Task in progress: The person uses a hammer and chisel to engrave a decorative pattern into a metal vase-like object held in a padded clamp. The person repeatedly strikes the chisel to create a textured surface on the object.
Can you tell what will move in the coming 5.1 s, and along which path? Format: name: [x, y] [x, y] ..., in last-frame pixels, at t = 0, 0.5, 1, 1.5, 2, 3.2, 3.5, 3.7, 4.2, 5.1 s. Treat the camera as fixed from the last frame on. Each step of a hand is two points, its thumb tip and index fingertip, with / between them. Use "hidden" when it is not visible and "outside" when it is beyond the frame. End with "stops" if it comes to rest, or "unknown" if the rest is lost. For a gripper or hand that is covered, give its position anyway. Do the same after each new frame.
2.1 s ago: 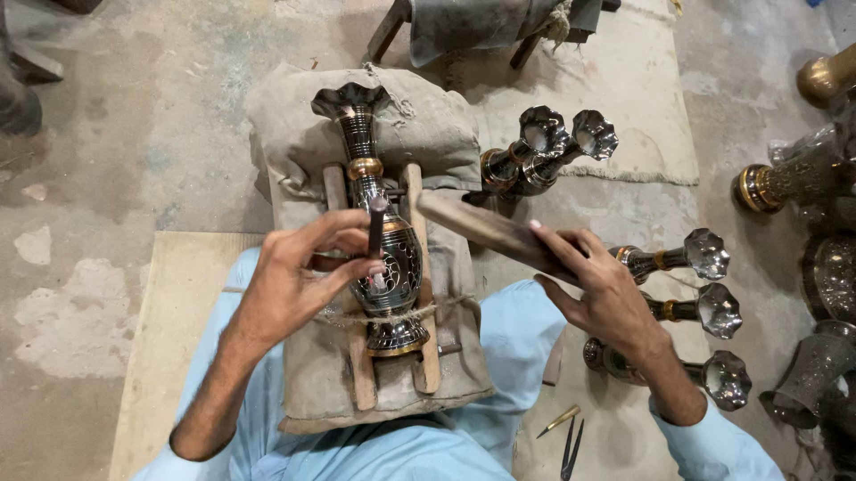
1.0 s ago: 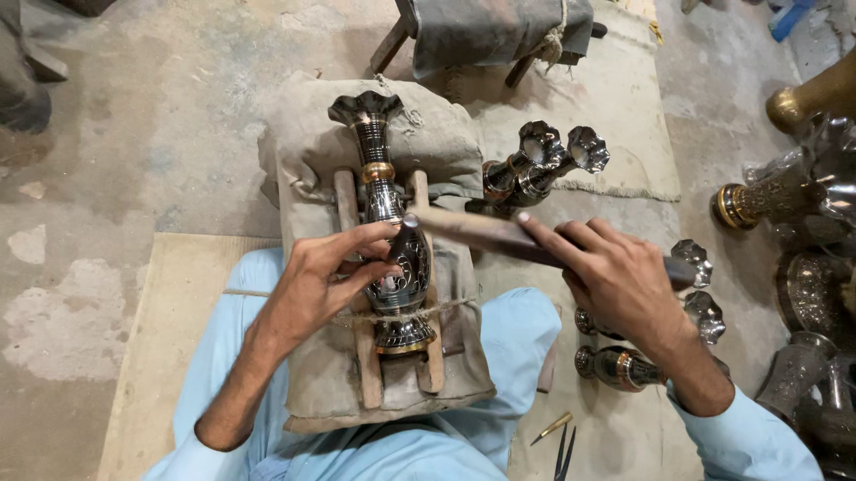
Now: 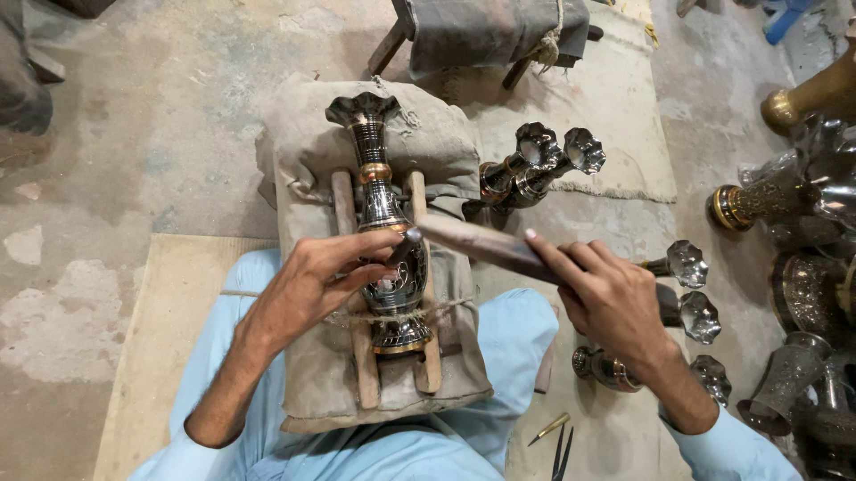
flat wooden mallet stick: [542, 263] [550, 266] [548, 267] [531, 188] [468, 170] [532, 211] [527, 220] [534, 217] [542, 185] [456, 252]
dark steel chisel: [403, 250] [414, 269] [379, 243] [376, 240] [352, 248] [425, 233] [392, 230] [366, 231] [364, 238] [325, 232]
left hand: [388, 277]/[400, 231] [389, 283]/[414, 252] [385, 265]/[378, 222] [386, 267]/[372, 224] [382, 263]/[350, 237] [408, 261]/[414, 218] [396, 259]/[385, 216] [386, 258]/[363, 222] [383, 260]/[354, 229] [339, 271]/[334, 228]
right hand: [564, 284]/[538, 234] [572, 276]/[562, 236] [562, 292]/[532, 235] [567, 218]/[547, 159] [516, 181]/[466, 134] [573, 237]/[551, 188] [557, 256]/[538, 194] [548, 234]/[513, 192] [545, 192]/[473, 158] [457, 304]/[427, 248]

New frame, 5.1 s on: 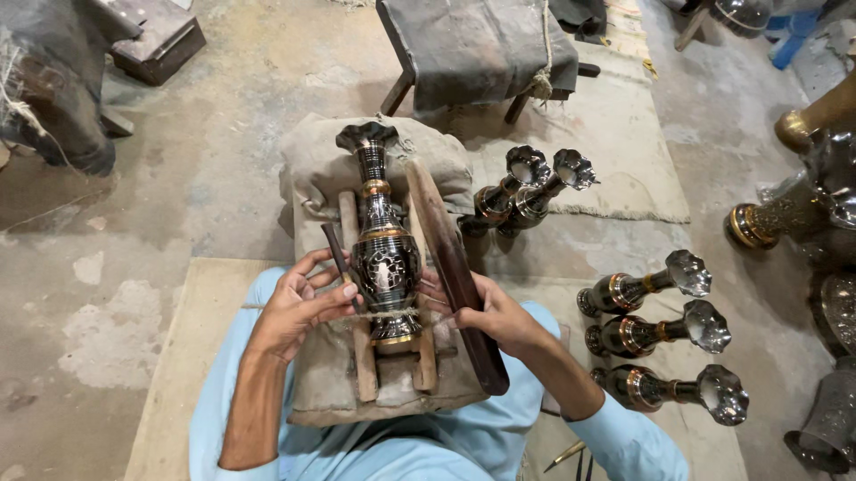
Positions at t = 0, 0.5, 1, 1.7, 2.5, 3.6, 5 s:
flat wooden mallet stick: [455, 274] [521, 280] [500, 278] [532, 231] [511, 170] [470, 123] [519, 259]
dark steel chisel: [337, 257] [344, 210] [428, 213] [430, 219] [383, 199] [342, 209] [427, 230]
left hand: [349, 290]/[346, 254] [355, 244]/[336, 196] [410, 240]/[431, 202] [407, 243]/[430, 208] [392, 235]/[381, 190] [371, 233]/[336, 206] [404, 255]/[432, 219]
right hand: [457, 321]/[429, 271] [480, 326]/[481, 291] [493, 318]/[506, 278] [538, 281]/[544, 226] [533, 190]/[496, 140] [492, 130]/[429, 85] [536, 295]/[550, 242]

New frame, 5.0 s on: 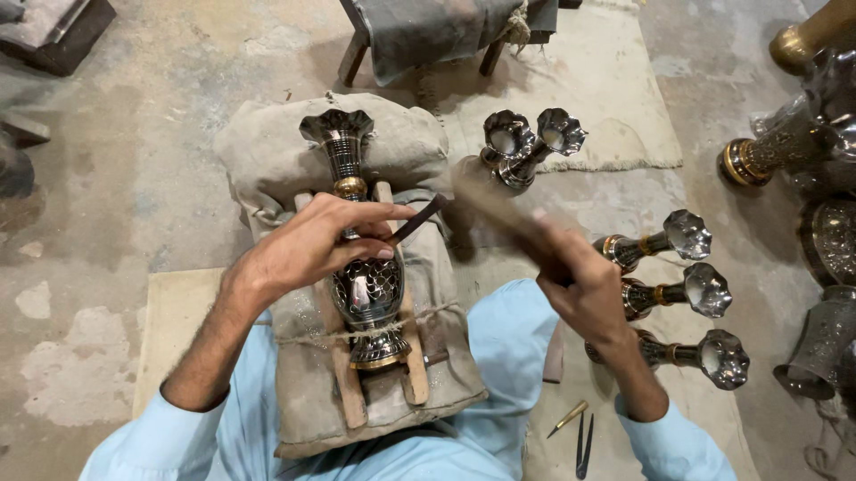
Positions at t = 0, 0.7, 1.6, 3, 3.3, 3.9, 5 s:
flat wooden mallet stick: [522, 232] [509, 204] [452, 117] [554, 253] [529, 275] [578, 308] [579, 242]
dark steel chisel: [415, 222] [405, 212] [358, 197] [439, 240] [445, 252] [442, 278] [425, 243]
left hand: [391, 254]/[418, 208] [393, 247]/[397, 192] [377, 235]/[353, 190] [408, 265]/[439, 225] [413, 268]/[446, 237] [397, 271]/[452, 259] [399, 269]/[426, 228]
right hand: [543, 270]/[555, 212] [548, 245]/[533, 178] [508, 155]/[447, 69] [531, 295]/[550, 264] [533, 306]/[551, 280] [539, 310]/[557, 293] [565, 276]/[575, 226]

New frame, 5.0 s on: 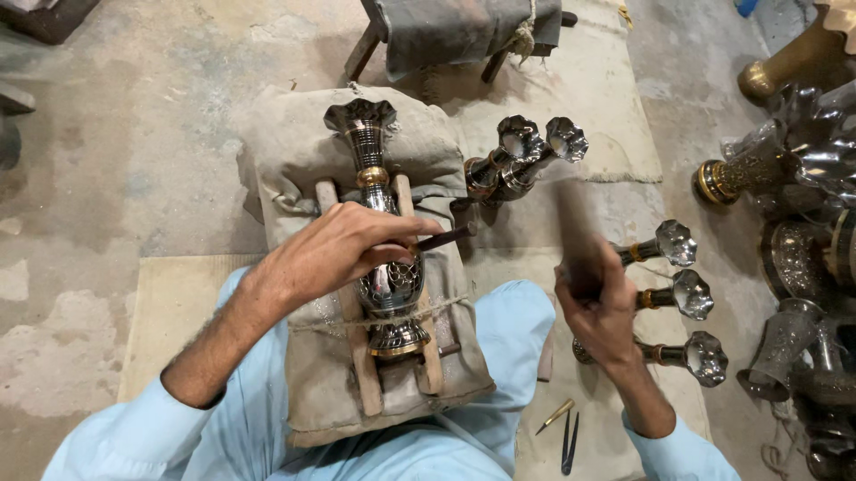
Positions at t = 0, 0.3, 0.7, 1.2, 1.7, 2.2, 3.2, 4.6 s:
flat wooden mallet stick: [579, 247] [522, 223] [519, 175] [496, 160] [463, 144] [473, 139] [525, 206] [515, 253]
dark steel chisel: [440, 239] [432, 226] [411, 208] [393, 205] [367, 210] [340, 214] [416, 219] [430, 253]
left hand: [413, 263]/[442, 225] [410, 254]/[431, 209] [394, 240]/[404, 196] [391, 241]/[386, 195] [380, 238]/[354, 197] [371, 240]/[334, 208] [403, 250]/[413, 197] [412, 270]/[443, 236]
right hand: [563, 279]/[577, 231] [559, 259]/[566, 215] [558, 229]/[553, 161] [560, 191]/[512, 126] [498, 154]/[437, 101] [508, 143]/[436, 99] [577, 243]/[573, 191] [545, 277]/[558, 259]

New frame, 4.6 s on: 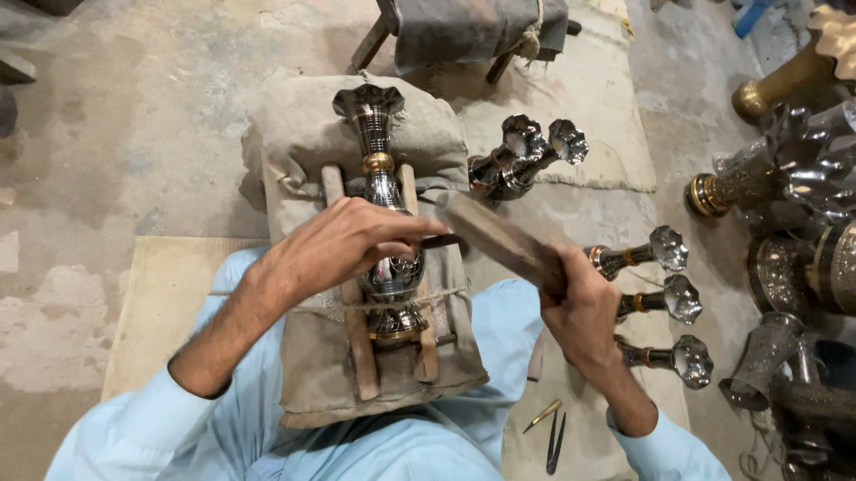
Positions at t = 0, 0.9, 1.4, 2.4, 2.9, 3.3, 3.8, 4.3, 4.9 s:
flat wooden mallet stick: [515, 249] [522, 200] [482, 128] [406, 124] [502, 204] [541, 143] [532, 133] [526, 154] [523, 201]
dark steel chisel: [433, 242] [407, 218] [369, 211] [333, 217] [396, 196] [402, 200] [405, 206] [409, 207] [414, 227]
left hand: [415, 257]/[447, 225] [390, 245]/[403, 198] [380, 241]/[363, 200] [366, 241]/[331, 209] [397, 234]/[389, 183] [396, 237]/[399, 189] [394, 240]/[400, 194] [395, 239]/[401, 196] [391, 253]/[412, 206]
right hand: [543, 273]/[557, 255] [550, 230]/[554, 188] [531, 155]/[494, 96] [470, 132]/[398, 71] [529, 228]/[500, 174] [563, 220]/[555, 147] [554, 218]/[548, 143] [550, 217]/[549, 149] [550, 235]/[555, 181]

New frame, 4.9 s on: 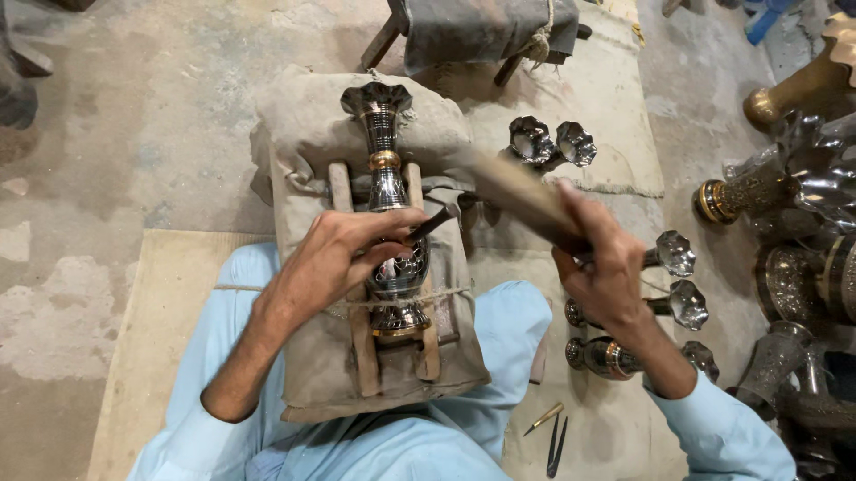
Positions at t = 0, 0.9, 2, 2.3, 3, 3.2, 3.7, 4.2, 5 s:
flat wooden mallet stick: [535, 206] [513, 158] [513, 158] [542, 196] [513, 140] [522, 118] [524, 145] [540, 153] [537, 204]
dark steel chisel: [427, 227] [379, 218] [372, 207] [388, 207] [395, 207] [396, 210] [400, 211] [409, 216] [407, 224]
left hand: [403, 253]/[425, 206] [388, 248]/[369, 205] [390, 242]/[365, 198] [397, 241]/[381, 194] [397, 245]/[388, 198] [396, 247]/[388, 200] [401, 245]/[391, 199] [399, 251]/[403, 204] [401, 253]/[403, 209]
right hand: [561, 241]/[569, 187] [544, 174]/[491, 118] [541, 174]/[496, 123] [551, 216]/[511, 164] [552, 200]/[530, 124] [556, 197]/[544, 121] [570, 214]/[553, 142] [566, 230]/[553, 160] [571, 219]/[556, 157]

